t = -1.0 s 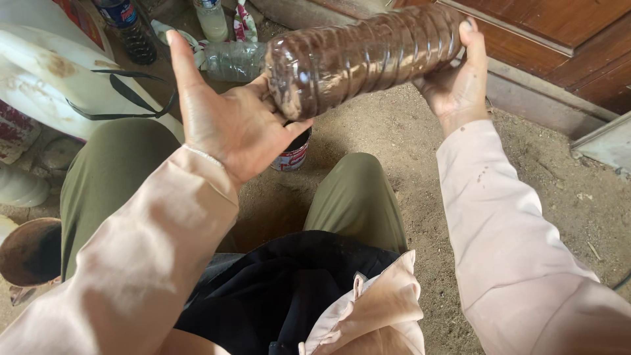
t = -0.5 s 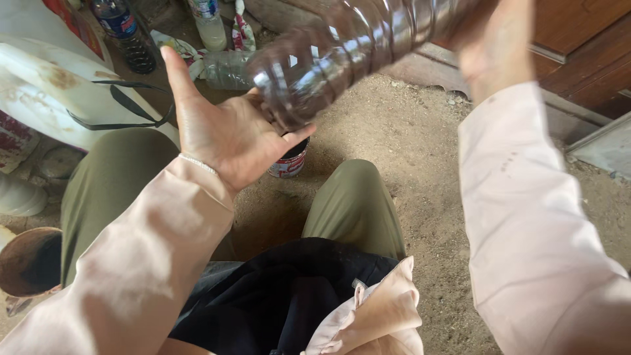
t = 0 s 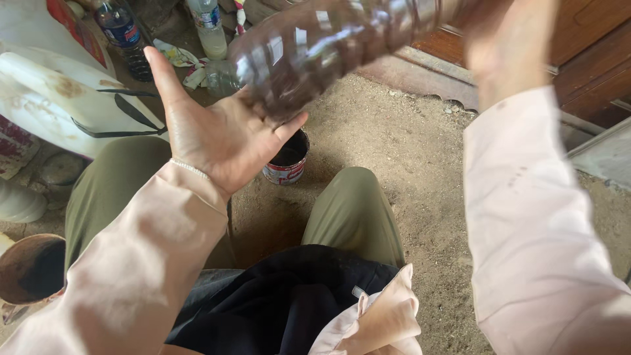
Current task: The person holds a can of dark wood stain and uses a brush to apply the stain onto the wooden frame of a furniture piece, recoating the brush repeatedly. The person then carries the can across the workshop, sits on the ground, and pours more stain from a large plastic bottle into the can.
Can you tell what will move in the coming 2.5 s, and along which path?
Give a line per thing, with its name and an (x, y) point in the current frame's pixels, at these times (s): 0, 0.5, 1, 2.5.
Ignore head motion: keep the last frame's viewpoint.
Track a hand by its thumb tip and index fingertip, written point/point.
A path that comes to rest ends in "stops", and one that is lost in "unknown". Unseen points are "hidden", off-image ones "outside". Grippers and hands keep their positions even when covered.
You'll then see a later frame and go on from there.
large ribbed plastic bottle of brown stain: (347, 41) (396, 32) (395, 52) (375, 42)
left hand: (145, 55)/(285, 62) outside/(319, 10) (289, 63)/(274, 47) (242, 30)/(318, 83)
right hand: outside (488, 39)/(469, 41) outside outside

